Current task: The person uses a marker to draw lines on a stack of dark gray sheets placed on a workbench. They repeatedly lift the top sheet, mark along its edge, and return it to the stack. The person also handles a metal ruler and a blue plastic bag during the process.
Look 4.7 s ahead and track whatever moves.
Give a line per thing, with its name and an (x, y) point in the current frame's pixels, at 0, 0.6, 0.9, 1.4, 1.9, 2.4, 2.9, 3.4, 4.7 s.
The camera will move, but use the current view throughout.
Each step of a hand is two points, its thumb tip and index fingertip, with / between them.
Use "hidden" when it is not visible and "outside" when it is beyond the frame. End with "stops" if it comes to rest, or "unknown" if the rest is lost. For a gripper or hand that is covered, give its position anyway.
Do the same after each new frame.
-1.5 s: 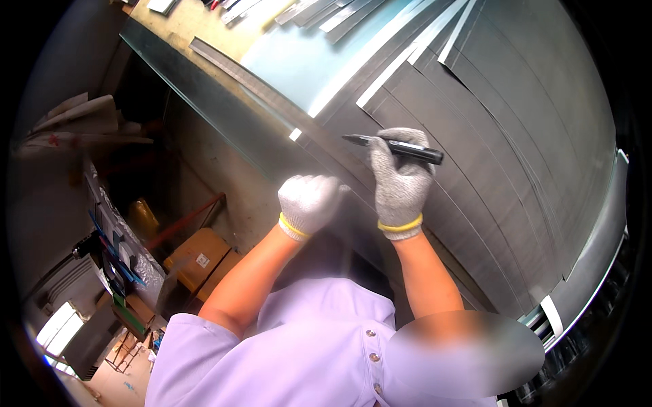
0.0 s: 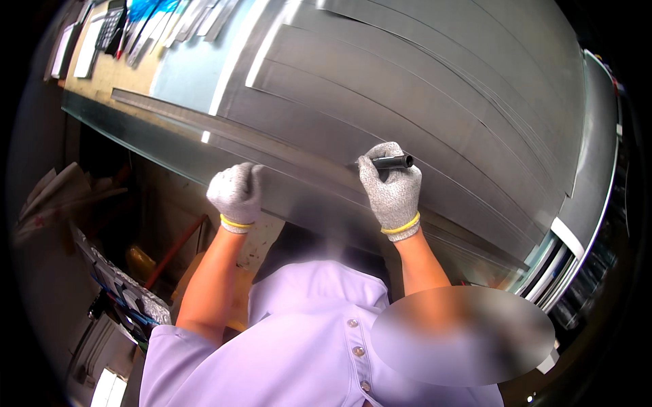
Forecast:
black marker pen: (385, 163) (487, 229) (508, 243) (528, 256) (531, 260) (531, 261) (517, 242) (366, 143) (459, 204)
left hand: (254, 165)/(252, 168) (374, 217)/(372, 219) (360, 208)/(358, 209) (345, 198)/(336, 197) (344, 195)/(332, 196) (345, 195)/(334, 194) (369, 208)/(364, 210) (328, 195)/(329, 184) (307, 185)/(319, 169)
right hand: (361, 158)/(367, 159) (479, 222)/(481, 224) (503, 238)/(503, 239) (526, 251)/(525, 253) (530, 254)/(529, 255) (530, 256)/(531, 256) (516, 241)/(518, 235) (347, 142)/(348, 137) (441, 200)/(443, 201)

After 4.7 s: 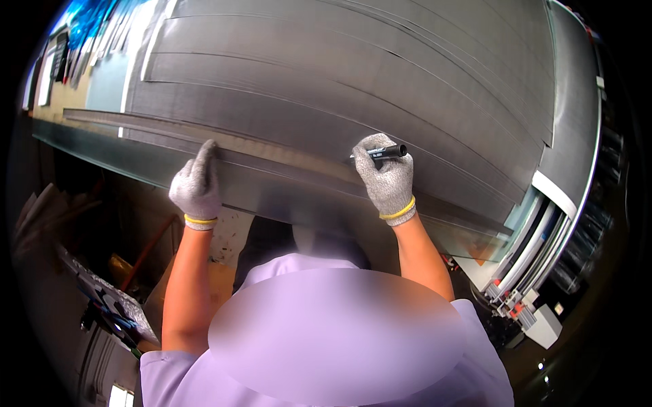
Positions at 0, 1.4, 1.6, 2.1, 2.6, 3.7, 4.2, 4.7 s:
black marker pen: (380, 154) (513, 221) (515, 224) (469, 250) (363, 227) (227, 163) (132, 89) (66, 73)
long metal ruler: (290, 158) (290, 158) (290, 158) (318, 131) (310, 121) (271, 137) (276, 152) (276, 152)
dark gray sheet with white edge: (306, 136) (306, 136) (306, 136) (306, 136) (306, 136) (306, 136) (225, 183) (182, 154)
left hand: (207, 158)/(211, 140) (180, 143)/(175, 128) (185, 143)/(179, 128) (423, 226)/(421, 204) (353, 230)/(347, 195) (208, 166)/(208, 160) (139, 97)/(139, 107) (73, 84)/(93, 86)
right hand: (354, 151)/(358, 153) (511, 213)/(510, 215) (516, 218)/(515, 219) (464, 254)/(459, 238) (336, 242)/(338, 226) (349, 201)/(355, 198) (326, 202)/(330, 198) (298, 164)/(298, 145)

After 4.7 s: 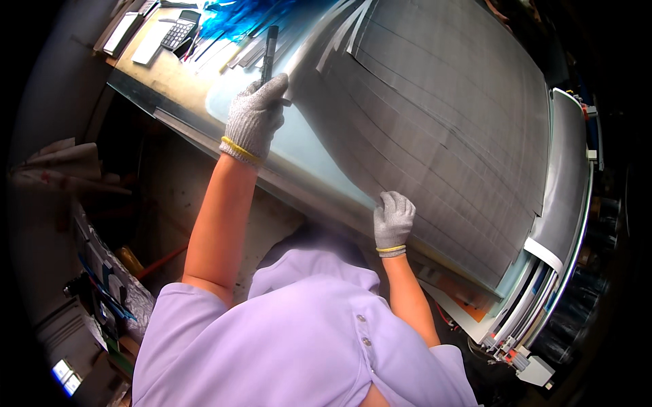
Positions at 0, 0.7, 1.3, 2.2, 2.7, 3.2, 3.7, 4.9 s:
black marker pen: (268, 63) hidden hidden hidden hidden (338, 197) (332, 194) (330, 195)
long metal ruler: (318, 201) (318, 201) (318, 201) (318, 201) (320, 221) (326, 208) stops
dark gray sheet with white edge: (377, 168) (364, 147) (389, 194) (387, 198) (382, 157) stops
left hand: (279, 78)/(282, 91) (354, 181)/(346, 182) (335, 175)/(331, 182) (295, 177)/(296, 186) (318, 214)/(337, 199) (327, 190)/(343, 181) (324, 179)/(336, 169) (322, 181)/(334, 170)
right hand: (379, 206)/(384, 193) (407, 196)/(410, 189) (414, 208)/(418, 191) (404, 252)/(416, 236) (406, 261)/(416, 252) (426, 239)/(429, 237) (437, 235)/(439, 232) (437, 233)/(439, 231)

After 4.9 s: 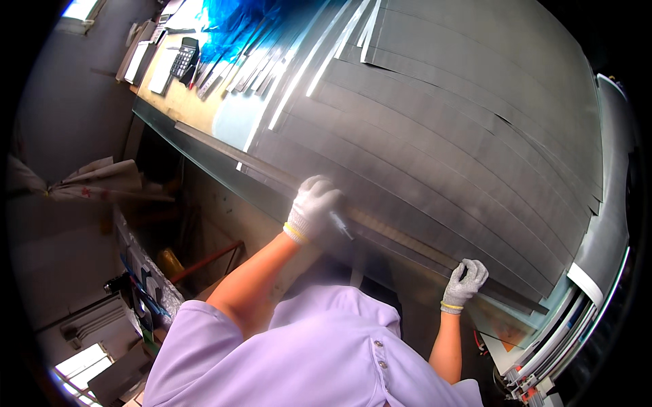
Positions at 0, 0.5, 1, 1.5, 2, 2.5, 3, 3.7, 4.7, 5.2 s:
black marker pen: (337, 222) (336, 219) (336, 220) (312, 208) (300, 202) (310, 208) (315, 211) (332, 219) (338, 222) (315, 213)
long metal ruler: (362, 217) (366, 219) (362, 219) (432, 255) (432, 256) (425, 252) (418, 247) (380, 228) (358, 219) (420, 250)
left hand: (331, 206)/(341, 195) (329, 202)/(340, 194) (331, 202)/(340, 195) (318, 193)/(323, 185) (307, 188)/(313, 182) (314, 190)/(321, 186) (315, 193)/(325, 188) (332, 202)/(337, 194) (332, 204)/(342, 196) (319, 197)/(325, 189)
right hand: (465, 264)/(467, 262) (464, 263)/(466, 260) (463, 265)/(465, 262) (455, 262)/(462, 260) (451, 261)/(458, 259) (452, 262)/(459, 261) (455, 263)/(460, 261) (463, 267)/(465, 263) (463, 268)/(467, 263) (455, 263)/(461, 261)

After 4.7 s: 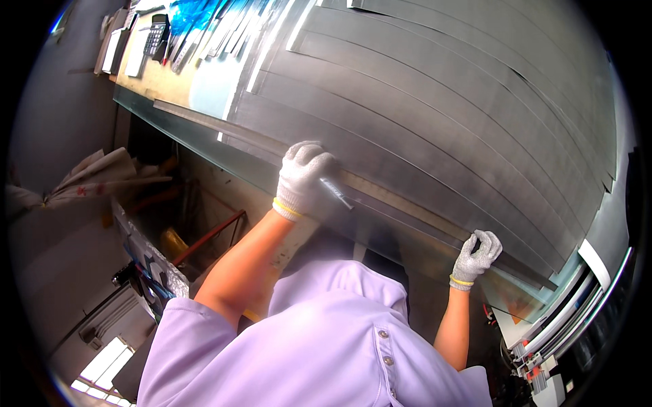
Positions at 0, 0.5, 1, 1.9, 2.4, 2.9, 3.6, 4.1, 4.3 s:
black marker pen: (332, 189) (307, 180) (300, 175) (303, 178) (304, 179) (305, 178) (333, 189) (326, 186) (313, 183)
long metal ruler: (357, 183) (390, 204) (395, 204) (387, 203) (387, 204) (386, 204) (357, 181) (367, 190) (379, 200)
left hand: (325, 168)/(335, 159) (310, 161)/(316, 152) (304, 153)/(310, 148) (306, 159)/(313, 149) (307, 159)/(314, 150) (310, 161)/(316, 150) (324, 168)/(334, 160) (320, 164)/(327, 156) (318, 164)/(323, 154)
right hand: (474, 237)/(478, 232) (465, 232)/(472, 231) (462, 231)/(470, 229) (465, 232)/(472, 231) (465, 232)/(472, 232) (466, 232)/(473, 231) (475, 236)/(478, 232) (473, 236)/(477, 233) (470, 233)/(475, 233)

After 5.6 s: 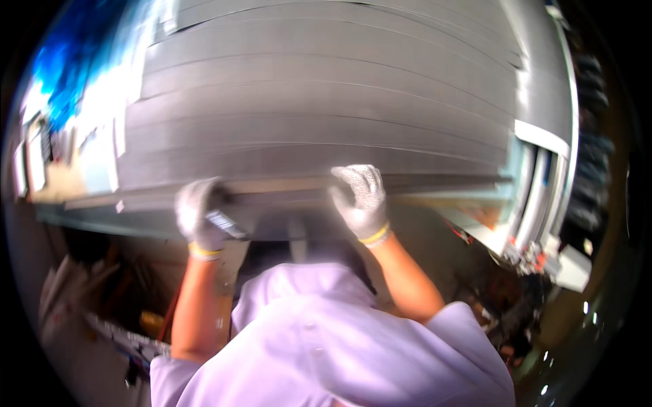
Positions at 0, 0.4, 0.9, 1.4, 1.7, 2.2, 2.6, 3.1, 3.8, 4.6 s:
black marker pen: (220, 221) (232, 206) (147, 169) (125, 178) (135, 175) (187, 169) (250, 165) (307, 163) (396, 161) (325, 163)
long metal ruler: (290, 185) (248, 176) stops
left hand: (219, 199)/(218, 180) (236, 209)/(227, 192) (168, 200)/(164, 200) (169, 203)/(164, 206) (171, 206)/(165, 204) (164, 201)/(163, 202) (160, 199)/(157, 200) (160, 198)/(157, 199) (255, 204)/(254, 201) (315, 205)/(316, 189)
right hand: (332, 189)/(336, 172) (224, 221)/(213, 210) (140, 173)/(137, 167) (121, 187)/(118, 179) (130, 184)/(129, 177) (177, 175)/(178, 172) (237, 166)/(240, 166) (292, 160)/(294, 165) (383, 159)/(385, 159) (311, 171)/(312, 164)

